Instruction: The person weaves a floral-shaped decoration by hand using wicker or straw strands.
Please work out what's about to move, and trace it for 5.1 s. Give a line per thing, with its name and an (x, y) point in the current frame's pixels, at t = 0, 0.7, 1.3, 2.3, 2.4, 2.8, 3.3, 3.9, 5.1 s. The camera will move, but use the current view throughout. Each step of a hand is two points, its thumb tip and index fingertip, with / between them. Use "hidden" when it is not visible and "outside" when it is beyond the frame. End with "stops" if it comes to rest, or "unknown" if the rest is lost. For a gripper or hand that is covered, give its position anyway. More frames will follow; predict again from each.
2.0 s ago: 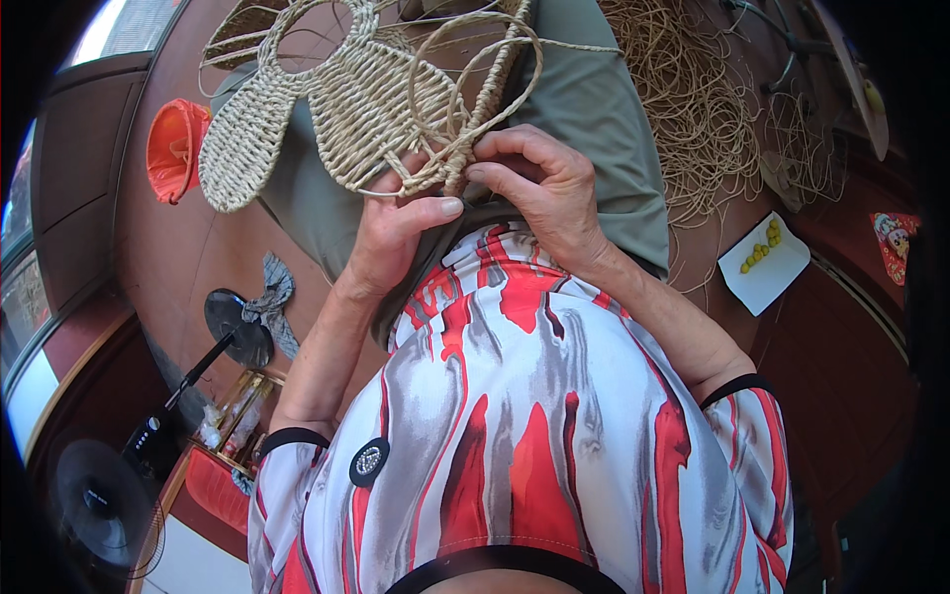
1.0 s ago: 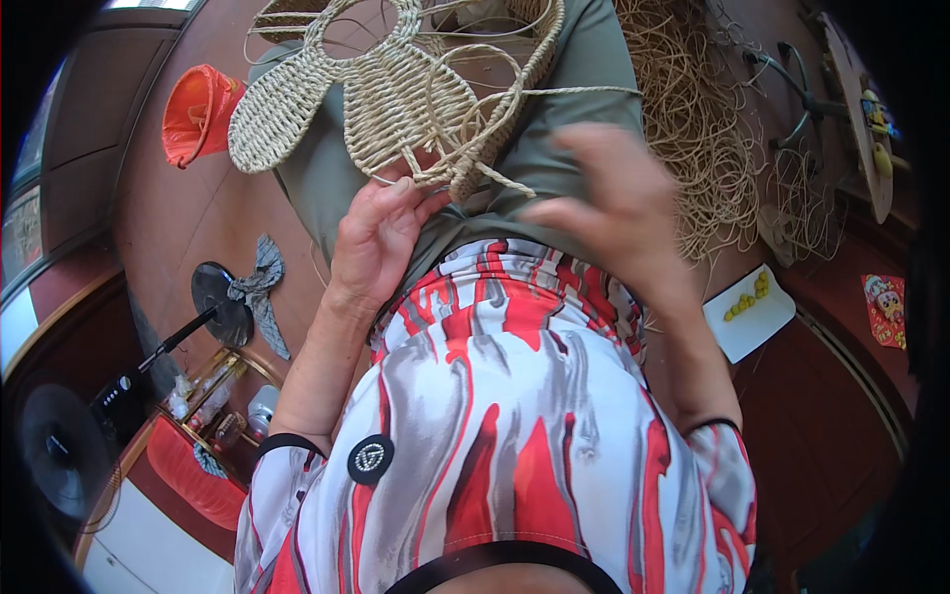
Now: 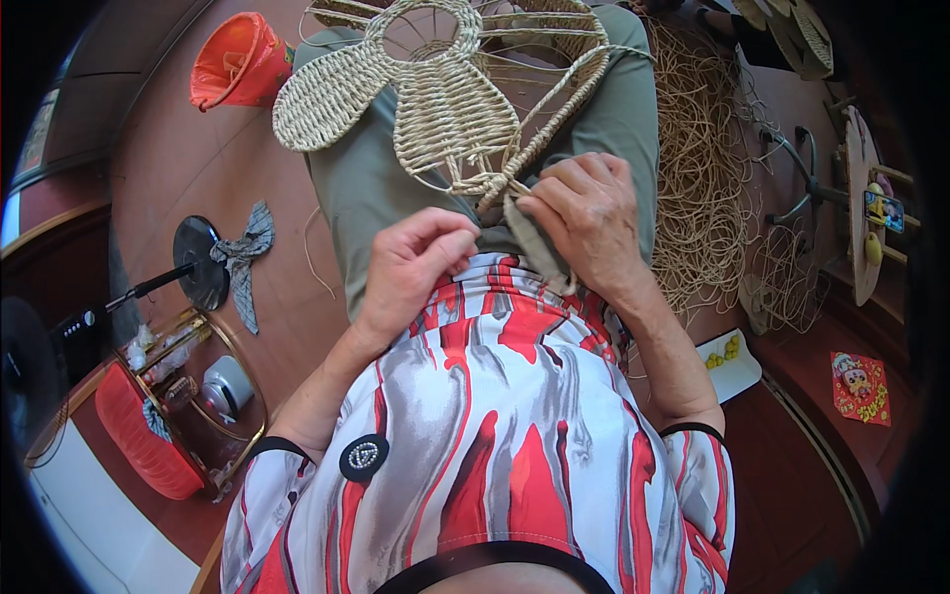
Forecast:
long twisted straw strand: (531, 238) (579, 210) (521, 200) (654, 195) (672, 196) (537, 101) (546, 157) (492, 182) (271, 203)
left hand: (464, 238)/(473, 234) (467, 227)/(473, 221) (497, 202)/(486, 171) (444, 216)/(439, 197) (441, 207)/(449, 190) (480, 174)/(496, 151) (490, 178)/(502, 157) (468, 200)/(486, 179) (171, 266)/(174, 252)
right hand: (534, 212)/(552, 204) (633, 226)/(641, 203) (554, 239)/(564, 206) unknown

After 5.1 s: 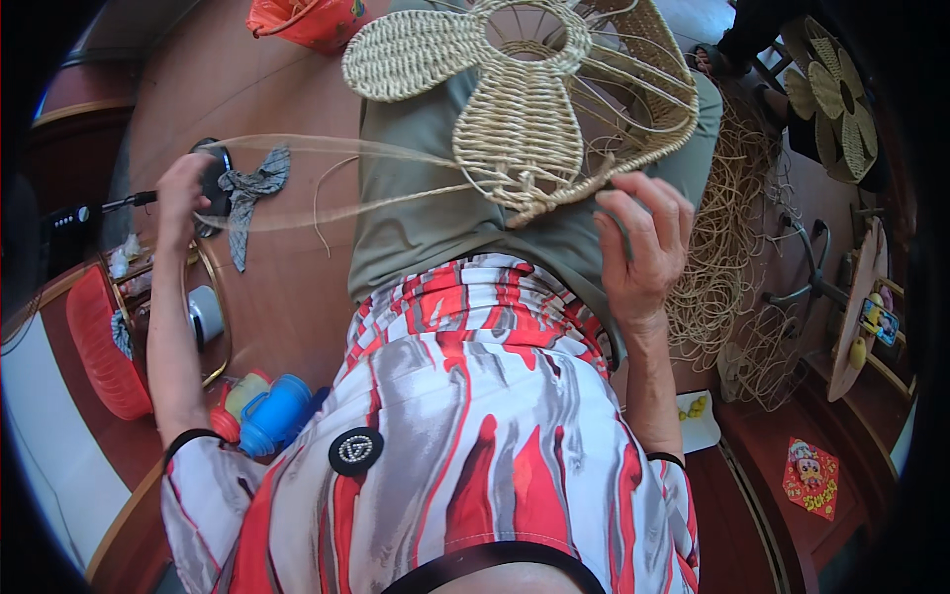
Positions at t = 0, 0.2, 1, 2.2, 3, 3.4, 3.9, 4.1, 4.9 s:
woven wicker basket frame with flower petals: (527, 82) (541, 86) (510, 81) (515, 85) (515, 92) (522, 92) (519, 88) (504, 88) (525, 94)
long twisted straw strand: (297, 146) (320, 170) (397, 180) (385, 167) (419, 172) (275, 144) (427, 189) (448, 200) (465, 215)
left hand: (180, 180)/(187, 168) (130, 214)/(135, 209) (370, 173)/(363, 175) (328, 171)/(327, 143) (398, 200)/(396, 190) (192, 185)/(190, 176) (435, 211)/(426, 175) (431, 198)/(434, 203) (461, 222)/(461, 237)
right hand: (600, 211)/(613, 190) (572, 181)/(596, 142) (576, 167)/(570, 145) (551, 153)/(543, 148) (574, 180)/(571, 168) (578, 183)/(581, 169) (530, 240)/(545, 199) (514, 243)/(529, 213) (535, 211)/(617, 184)

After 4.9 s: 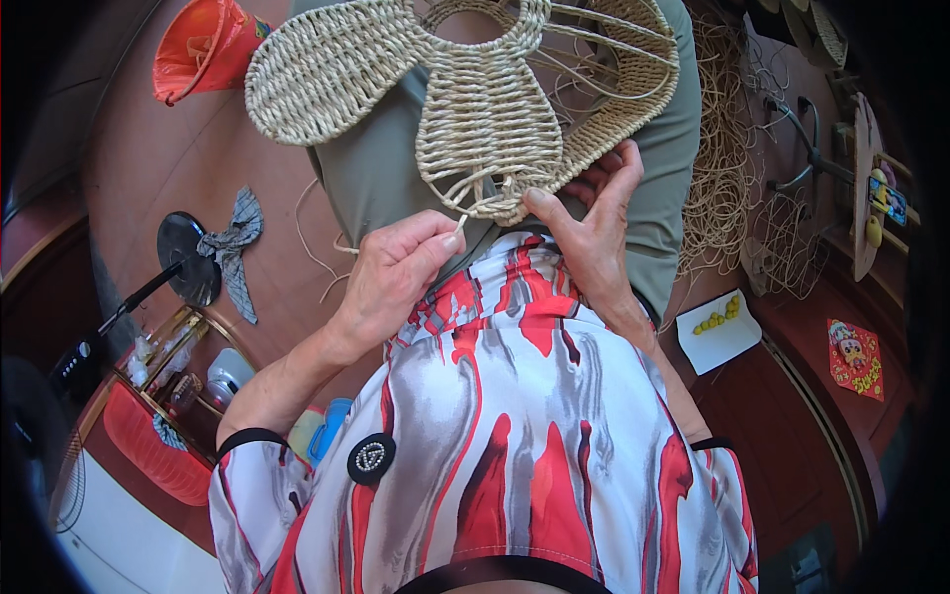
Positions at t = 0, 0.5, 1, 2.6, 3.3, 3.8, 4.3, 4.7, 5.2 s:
woven wicker basket frame with flower petals: (478, 67) (487, 67) (477, 76) (466, 66) (461, 73) (461, 72) (463, 84) stops
long twisted straw strand: (460, 223) (471, 209) (451, 223) (508, 251) (329, 220) (384, 207) (311, 247) (382, 269) (329, 241)
left hand: (459, 233)/(463, 246) (465, 221)/(488, 206) (432, 237)/(428, 230) (461, 191)/(482, 178) (198, 334)/(179, 323) (436, 254)/(424, 244) (238, 310)/(272, 326) (255, 229)/(263, 242) (541, 334)/(537, 245)
right hand: (532, 192)/(608, 134) (529, 232)/(523, 187) (506, 226)/(498, 189) (508, 210)/(498, 189) (535, 209)/(526, 180) (487, 207)/(477, 187) (435, 407)/(422, 381) (710, 224)/(710, 226) (525, 307)/(513, 296)

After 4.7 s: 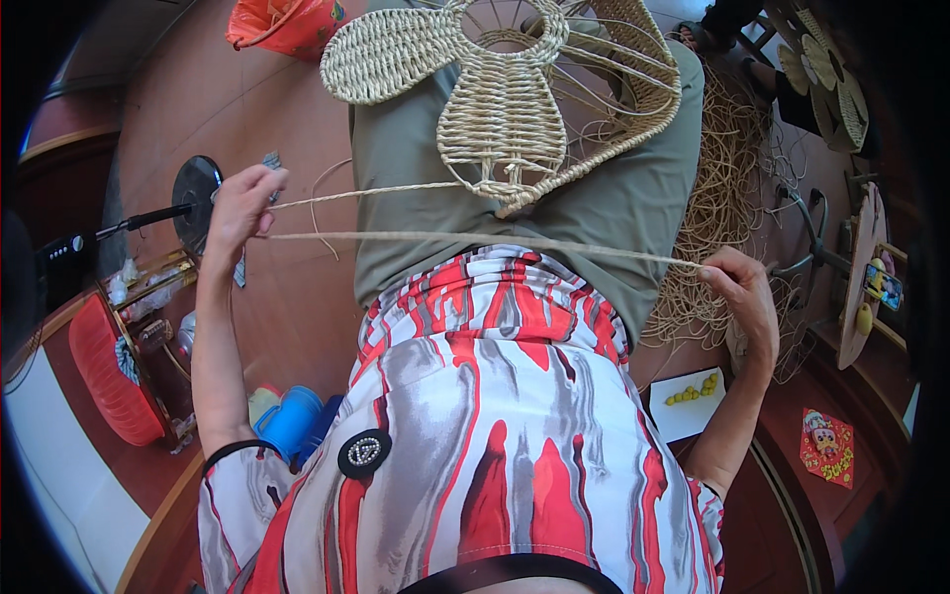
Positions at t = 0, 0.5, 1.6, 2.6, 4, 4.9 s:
long twisted straw strand: (386, 235) (357, 163) (444, 261) (443, 253) (373, 210) (637, 206)
left hand: (280, 173)/(283, 188) (522, 293)/(534, 213) (479, 174)/(465, 151) (486, 178)/(499, 177) (467, 238)/(480, 213) (454, 186)/(471, 170)
right hand: (700, 269)/(699, 272) (511, 278)/(503, 255) (523, 193)/(523, 172) (521, 203)/(534, 190) (548, 206)/(564, 198) (706, 254)/(715, 226)

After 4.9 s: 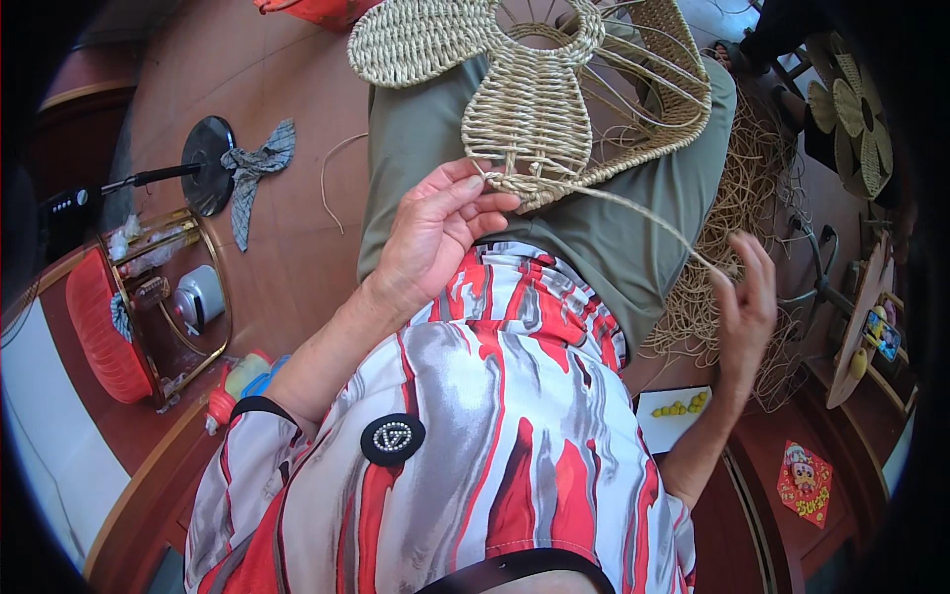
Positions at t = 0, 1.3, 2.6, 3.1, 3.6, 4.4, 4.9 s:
long twisted straw strand: (653, 218) (645, 335) (664, 316) (598, 280) (643, 212) (671, 352) (617, 230)
left hand: (472, 176)/(491, 161) (544, 172)/(553, 158) (496, 182)/(514, 179) (495, 196)/(522, 179) (531, 183)/(551, 171) (556, 177)/(568, 157) (540, 171)/(557, 157)
right hand: (715, 278)/(728, 251) (679, 207)/(679, 193) (765, 204)/(772, 181) (585, 261)/(603, 234) (681, 232)/(685, 226) (797, 287)/(794, 266) (596, 218)/(604, 189)

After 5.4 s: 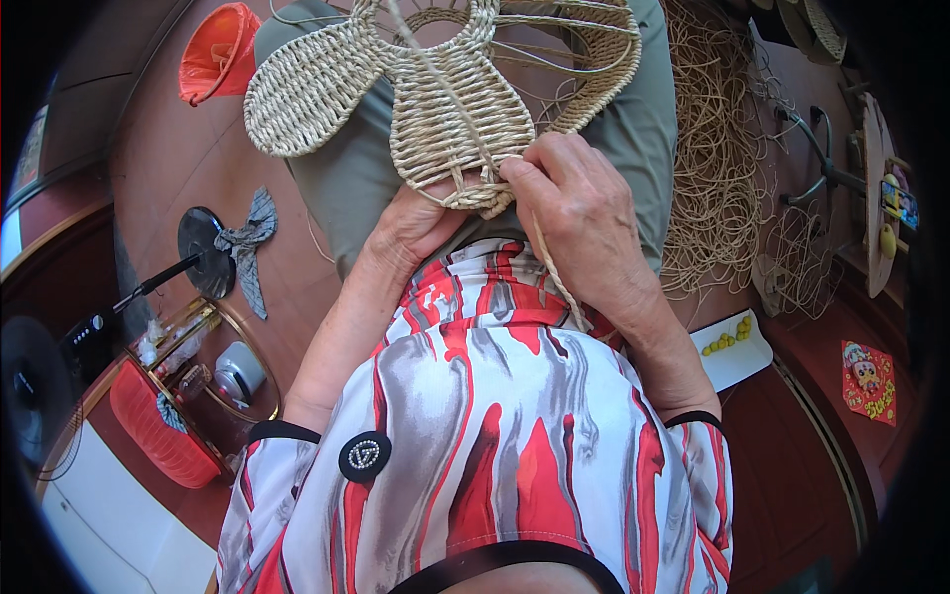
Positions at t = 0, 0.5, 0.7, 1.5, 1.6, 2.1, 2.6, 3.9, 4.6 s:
woven wicker basket frame with flower petals: (448, 67) (450, 67) (450, 65) (469, 35) stops
long twisted straw strand: (537, 230) (558, 226) (540, 217) (493, 193) (492, 196) stops
left hand: (476, 171)/(488, 140) (481, 178)/(492, 143) (478, 170)/(483, 139) (464, 118)/(479, 95) (460, 120)/(475, 96) (446, 128)/(466, 106) (458, 130)/(475, 109) stops
right hand: (530, 195)/(526, 173) (530, 196)/(534, 183) (541, 201)/(538, 185) (532, 186)/(531, 133) (528, 187)/(526, 139) (518, 214)/(518, 158) (499, 227)/(522, 151) (525, 216)/(524, 164) (514, 221)/(523, 159)

